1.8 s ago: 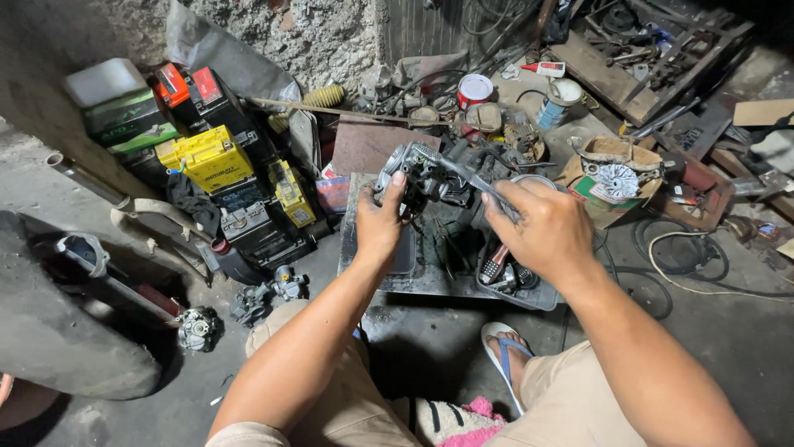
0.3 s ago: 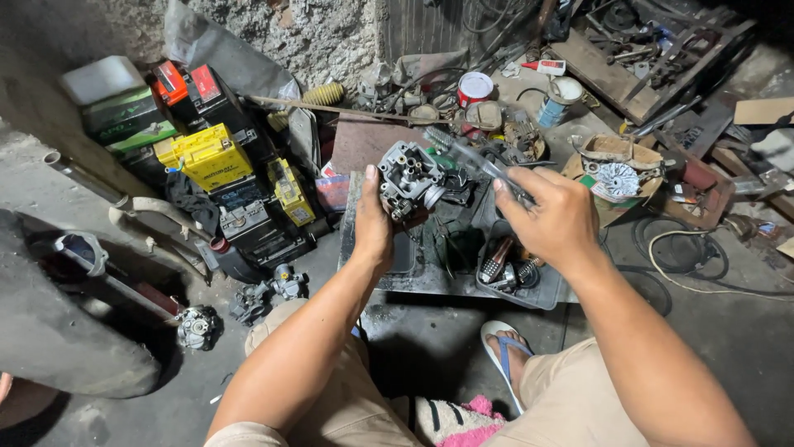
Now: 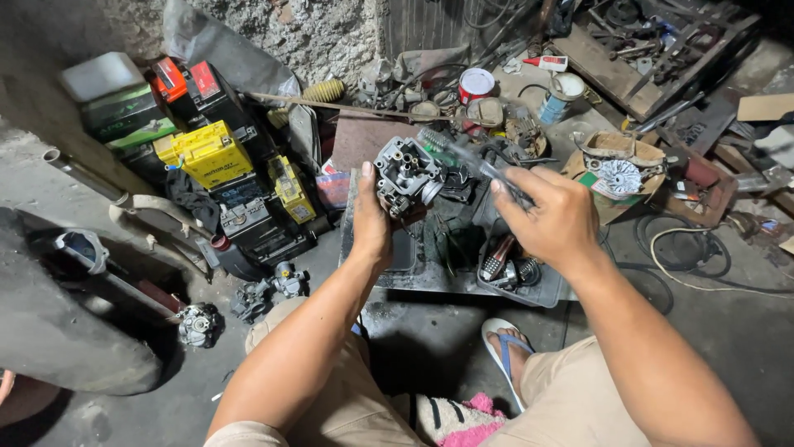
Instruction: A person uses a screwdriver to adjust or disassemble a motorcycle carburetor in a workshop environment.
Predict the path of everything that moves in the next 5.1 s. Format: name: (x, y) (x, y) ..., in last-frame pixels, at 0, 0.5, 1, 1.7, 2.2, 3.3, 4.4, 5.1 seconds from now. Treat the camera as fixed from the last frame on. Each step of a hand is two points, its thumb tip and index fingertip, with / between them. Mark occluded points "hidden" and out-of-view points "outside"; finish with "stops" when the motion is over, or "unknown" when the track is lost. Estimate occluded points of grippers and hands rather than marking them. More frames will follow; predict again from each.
silver metal carburetor body: (407, 176) (385, 167) (387, 167) (390, 168) (390, 168) (414, 173) stops
toothbrush with clear and green handle: (476, 165) (477, 168) (465, 186) (466, 184) (467, 175) (468, 168) (472, 164) (471, 173)
left hand: (358, 169)/(375, 172) (348, 152)/(379, 162) (353, 150)/(387, 162) (355, 150)/(381, 161) (354, 149)/(384, 161) (387, 163)/(387, 176) (382, 178)/(376, 188) (377, 161)/(397, 167)
right hand: (497, 188)/(502, 180) (498, 192)/(502, 182) (485, 204)/(490, 196) (483, 205)/(488, 196) (486, 197)/(490, 187) (489, 192)/(489, 182) (494, 193)/(499, 185) (489, 197)/(492, 187)

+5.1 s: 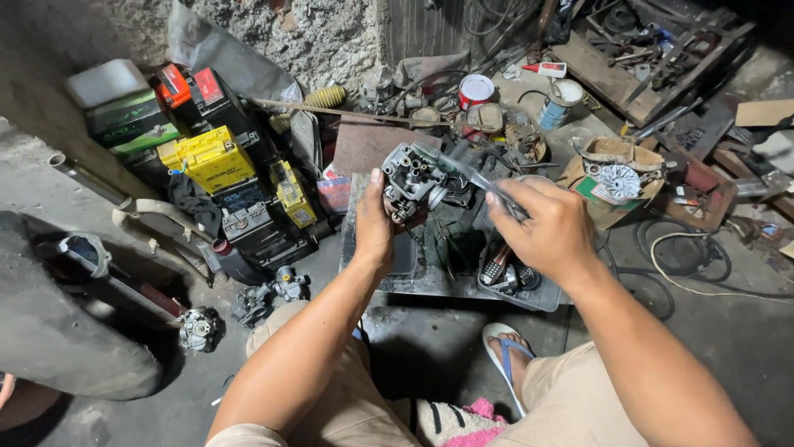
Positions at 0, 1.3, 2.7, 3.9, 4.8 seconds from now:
silver metal carburetor body: (413, 181) (389, 171) (391, 172) (415, 183) (413, 181)
toothbrush with clear and green handle: (471, 176) (460, 186) (464, 181) (451, 195) (452, 193)
left hand: (378, 165)/(398, 171) (355, 154)/(390, 167) (357, 157)/(388, 169) (385, 171)/(396, 185) (378, 183)/(384, 194)
right hand: (489, 200)/(492, 190) (480, 208)/(486, 201) (485, 205)/(488, 195) (468, 216)/(472, 209) (471, 214)/(475, 207)

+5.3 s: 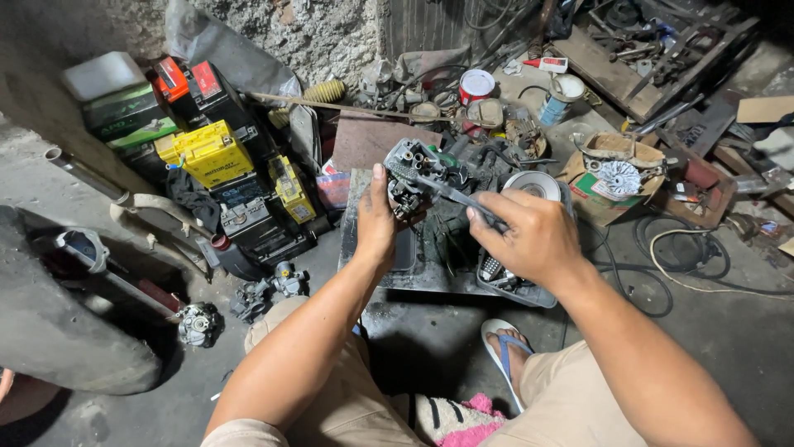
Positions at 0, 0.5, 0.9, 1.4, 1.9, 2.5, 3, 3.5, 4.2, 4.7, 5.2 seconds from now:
silver metal carburetor body: (412, 176) (416, 176) (415, 176) (408, 177) (407, 174) (382, 161) (387, 163) (386, 164) (390, 167) (401, 171) (389, 169)
toothbrush with clear and green handle: (453, 194) (462, 173) (463, 178) (474, 173) (468, 171) (448, 198) (457, 176) (457, 180) (461, 178) (471, 180) (473, 166)
left hand: (371, 182)/(383, 192) (380, 167)/(393, 180) (385, 176)/(382, 184) (360, 168)/(381, 173) (365, 158)/(389, 161) (337, 152)/(370, 162) (351, 151)/(387, 162) (347, 153)/(387, 165) (351, 152)/(389, 162) (379, 157)/(383, 164) (337, 149)/(393, 157)
right hand: (471, 212)/(476, 208) (480, 198)/(481, 189) (483, 200)/(487, 195) (493, 193)/(496, 186) (489, 194)/(492, 186) (474, 215)/(477, 207) (479, 201)/(482, 192) (477, 202)/(481, 192) (482, 201)/(486, 190) (496, 205)/(498, 202) (496, 190)/(493, 183)

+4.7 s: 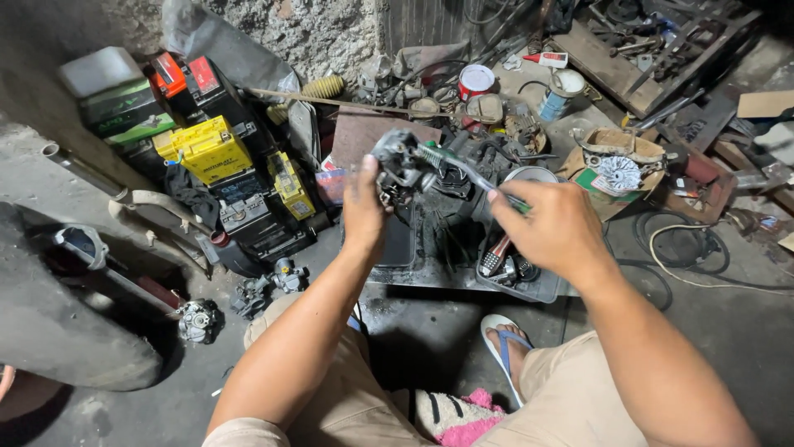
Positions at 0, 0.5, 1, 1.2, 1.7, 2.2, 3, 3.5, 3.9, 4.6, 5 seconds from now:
silver metal carburetor body: (401, 166) (389, 164) (386, 169) (383, 169) (382, 166) (404, 175) (412, 183) (422, 192) (431, 201) (434, 206) (426, 197)
toothbrush with clear and green handle: (471, 175) (473, 161) (467, 165) (459, 176) (461, 176) (461, 170) (470, 157) (478, 156) (476, 164) (473, 174) (468, 183)
left hand: (378, 152)/(383, 159) (336, 145)/(393, 152) (333, 142)/(387, 152) (331, 142)/(383, 151) (333, 141)/(380, 152) (355, 165)/(364, 165) (367, 162)/(368, 164) (378, 156)/(382, 164) (394, 160)/(400, 177) (397, 156)/(404, 180) (391, 155)/(398, 178)
right hand: (496, 201)/(499, 198) (496, 185)/(494, 178) (491, 189)/(487, 179) (481, 196)/(480, 189) (484, 197)/(482, 189) (479, 193)/(477, 183) (493, 186)/(491, 176) (521, 166)/(514, 161) (521, 171)/(510, 167) (519, 168)/(504, 168) (510, 183)/(502, 177)

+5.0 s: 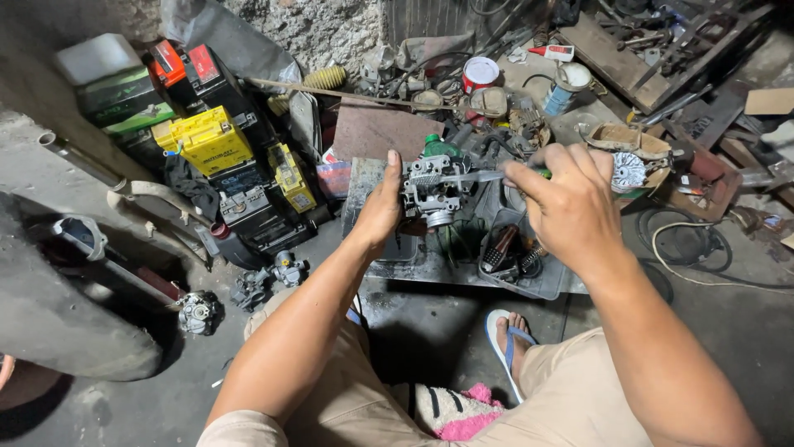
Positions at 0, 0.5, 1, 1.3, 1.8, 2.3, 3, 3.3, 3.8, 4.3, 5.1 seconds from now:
silver metal carburetor body: (431, 191) (428, 183) (410, 166) (415, 164) (407, 163) (394, 156) (389, 154) (392, 156) (392, 157) (394, 160) (409, 169)
toothbrush with clear and green handle: (474, 178) (468, 185) (451, 184) (448, 170) (444, 169) (456, 177) (471, 158) (453, 182) (457, 179) (472, 160) (472, 160)
left hand: (396, 148)/(401, 172) (394, 146)/(395, 170) (368, 152)/(378, 166) (372, 163)/(367, 180) (364, 156)/(385, 165) (354, 148)/(372, 150) (342, 134)/(391, 147) (346, 136)/(385, 146) (350, 140)/(382, 147) (347, 135)/(397, 147) (363, 141)/(368, 152)
right hand: (517, 178)/(508, 172) (511, 189)/(504, 183) (491, 207)/(484, 195) (485, 204)/(477, 189) (478, 203)/(471, 185) (486, 204)/(484, 186) (497, 191)/(495, 175) (481, 202)/(481, 193) (484, 199)/(484, 190) (499, 186)/(500, 173) (496, 184)/(498, 172)

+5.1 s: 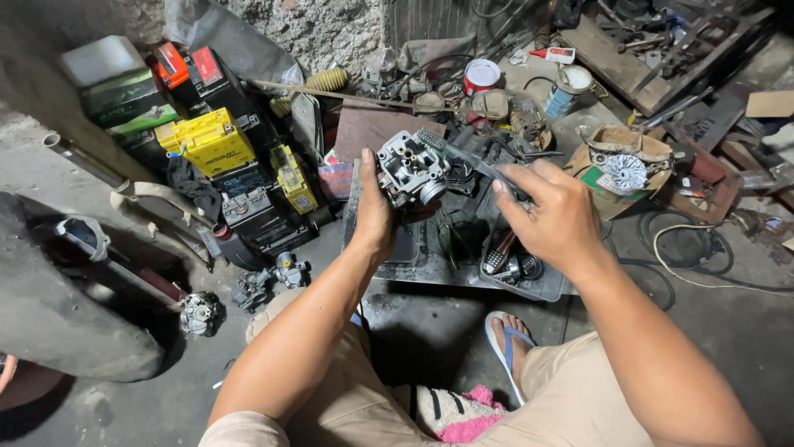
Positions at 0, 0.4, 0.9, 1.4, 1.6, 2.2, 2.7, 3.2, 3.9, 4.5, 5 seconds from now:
silver metal carburetor body: (411, 171) (425, 185) (441, 204) (439, 200) (433, 191) (424, 178) (420, 173) (419, 172) (391, 158) stops
toothbrush with clear and green handle: (474, 163) (472, 164) (480, 168) (481, 166) (475, 173) (468, 168) (455, 175) (452, 182) (465, 180) (456, 182) (458, 176)
left hand: (365, 144)/(370, 155) (381, 160)/(384, 164) (398, 159)/(403, 176) (404, 155)/(407, 180) (394, 147)/(401, 175) (384, 148)/(391, 168) (381, 150)/(383, 168) (377, 153)/(386, 168) (349, 131)/(380, 149) (348, 133)/(378, 149) (348, 135)/(389, 149)
right hand: (498, 187)/(499, 175) (501, 189)/(498, 177) (520, 175)/(515, 170) (538, 168)/(517, 166) (531, 176)/(509, 174) (506, 195)/(501, 184) (488, 199)/(485, 188) (486, 208)/(480, 193) (496, 203)/(494, 190) (486, 202)/(484, 193) (490, 200)/(486, 189)

